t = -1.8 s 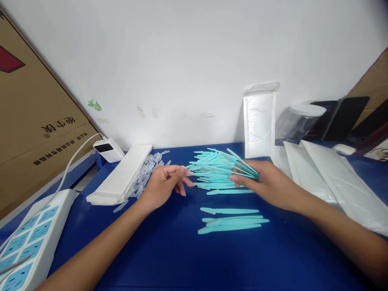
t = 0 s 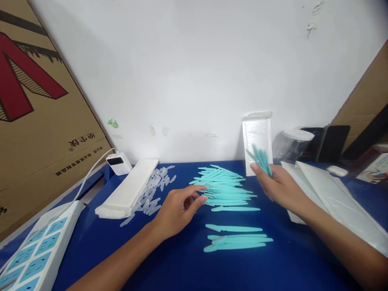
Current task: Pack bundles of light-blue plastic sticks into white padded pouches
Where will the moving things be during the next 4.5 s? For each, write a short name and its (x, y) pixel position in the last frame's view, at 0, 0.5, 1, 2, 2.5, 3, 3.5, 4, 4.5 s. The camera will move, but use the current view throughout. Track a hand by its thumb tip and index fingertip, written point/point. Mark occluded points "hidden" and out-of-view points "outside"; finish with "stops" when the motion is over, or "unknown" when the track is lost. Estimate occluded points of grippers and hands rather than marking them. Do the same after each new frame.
white padded pouch: (258, 142) (258, 142) (242, 151) (187, 181) (205, 198) (186, 183) (179, 189) (183, 175) (259, 140)
bundle of light-blue plastic sticks: (261, 161) hidden hidden (246, 178) hidden hidden hidden hidden hidden
left hand: (206, 198)/(208, 189) (205, 200)/(206, 205) (208, 203)/(207, 189) (198, 219)/(197, 188) (208, 228)/(207, 195) (200, 217)/(200, 188) (192, 227)/(201, 184) (202, 205)/(206, 191) (192, 183)/(191, 181)

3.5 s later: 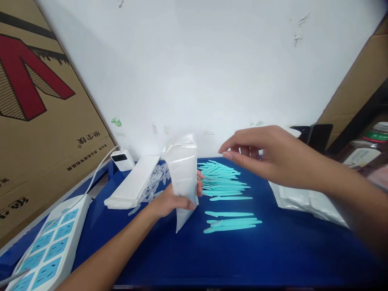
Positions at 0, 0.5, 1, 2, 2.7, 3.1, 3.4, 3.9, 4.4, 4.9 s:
white padded pouch: (184, 179) (186, 168) (253, 138) stops
bundle of light-blue plastic sticks: hidden hidden hidden (226, 203) (221, 181) (220, 183) (218, 181) (215, 177) (215, 181) (222, 188)
small clear plastic cap: hidden hidden hidden hidden (179, 176) (194, 180) (197, 186) (195, 177) (202, 181) hidden
left hand: (195, 210)/(202, 176) (203, 193)/(206, 182) (194, 176)/(192, 175) (172, 178)/(172, 177) (178, 176)/(176, 178) (192, 178)/(190, 184) (198, 182)/(195, 187) (193, 174)/(192, 176) (200, 179)/(199, 179) (196, 180)/(196, 177)
right hand: (226, 157)/(221, 159) (198, 181)/(198, 184) (258, 139)/(263, 146) (238, 202)/(246, 205) (232, 182)/(234, 185) (229, 183)/(232, 187) (229, 180)/(232, 185) (229, 178)/(233, 181) (226, 181)/(229, 185) (225, 195)/(225, 192)

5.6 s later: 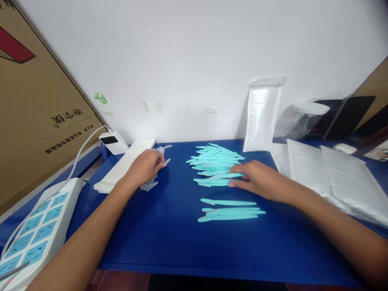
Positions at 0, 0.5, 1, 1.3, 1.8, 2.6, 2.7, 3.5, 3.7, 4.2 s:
bundle of light-blue plastic sticks: (225, 176) (225, 169) (228, 159) (228, 163) (225, 166) (216, 168) (217, 181) (225, 169) (226, 170) (229, 166)
small clear plastic cap: hidden hidden (176, 154) (177, 160) (186, 163) (194, 170) hidden hidden hidden hidden
left hand: (166, 164)/(164, 163) (169, 160)/(169, 163) (173, 154)/(178, 156) (180, 154)/(177, 158) (185, 156)/(176, 157) (197, 169)/(186, 168) (203, 174)/(191, 173) (162, 163)/(165, 158) (164, 158)/(167, 156) (170, 165)/(166, 167)
right hand: (229, 183)/(230, 181) (228, 173)/(234, 178) (230, 164)/(235, 168) (227, 166)/(234, 174) (223, 171)/(233, 182) (221, 176)/(229, 184) (219, 184)/(226, 191) (228, 176)/(241, 181) (228, 174)/(238, 179) (226, 171)/(238, 175)

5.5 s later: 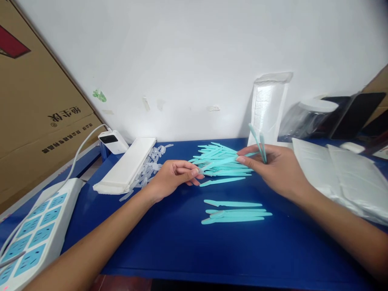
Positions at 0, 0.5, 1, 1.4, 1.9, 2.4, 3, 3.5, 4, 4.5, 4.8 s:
bundle of light-blue plastic sticks: (258, 145) (255, 154) (236, 171) (232, 188) (230, 184) (218, 186) (227, 173) (229, 169) (243, 158) (249, 149) (255, 146)
small clear plastic cap: (201, 172) (205, 176) (207, 174) (208, 181) hidden hidden hidden hidden hidden hidden hidden
small clear plastic cap: hidden hidden hidden hidden hidden hidden hidden (170, 170) (189, 166) (198, 163) (197, 164)
left hand: (200, 171)/(200, 173) (205, 177)/(203, 179) (205, 173)/(204, 182) (210, 178)/(206, 189) (220, 200)/(217, 159) (214, 188)/(221, 162) (169, 166)/(168, 159) (172, 171)/(172, 167) (187, 164)/(186, 168) (196, 166)/(193, 163) (195, 164)/(194, 160)
right hand: (237, 157)/(240, 156) (230, 164)/(234, 162) (234, 169)/(242, 175) (230, 183)/(241, 188) (233, 180)/(233, 184) (216, 192)/(227, 194) (227, 183)/(232, 184) (229, 177)/(244, 182) (231, 168)/(243, 175) (235, 156)/(241, 168) (237, 155)/(240, 160)

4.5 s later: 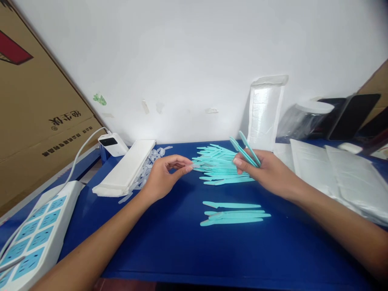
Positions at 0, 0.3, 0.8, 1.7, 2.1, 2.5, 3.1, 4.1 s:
bundle of light-blue plastic sticks: (246, 151) (251, 148) (256, 145) (246, 157) (223, 185) (222, 185) (224, 185) (229, 174)
left hand: (194, 168)/(192, 165) (193, 167)/(192, 162) (193, 164)/(192, 160) (199, 170)/(196, 167) (206, 182)/(204, 180) (208, 186)/(207, 182) (208, 185)/(208, 179) (165, 174)/(163, 170)
right hand: (232, 159)/(238, 170) (234, 157)/(237, 162) (237, 154)/(239, 156) (223, 172)/(230, 174) (219, 195)/(223, 196) (221, 193)/(232, 200) (222, 190)/(226, 198) (231, 187)/(240, 186)

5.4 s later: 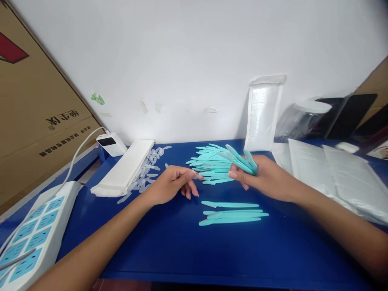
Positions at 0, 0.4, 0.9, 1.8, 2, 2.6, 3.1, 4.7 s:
bundle of light-blue plastic sticks: (240, 161) (241, 159) (237, 168) (228, 165) (231, 159) (240, 162) (241, 154) (266, 83)
left hand: (198, 170)/(203, 182) (196, 167)/(203, 179) (204, 174)/(209, 193) (188, 162)/(192, 160) (191, 165)/(194, 162) (197, 173)/(200, 171) (200, 179)/(202, 176) (189, 170)/(195, 169)
right hand: (227, 175)/(242, 183) (227, 176)/(240, 181) (221, 184)/(230, 186) (227, 174)/(231, 184) (229, 167)/(230, 176) (233, 160)/(230, 172) (236, 153)/(243, 173) (262, 90)/(269, 93)

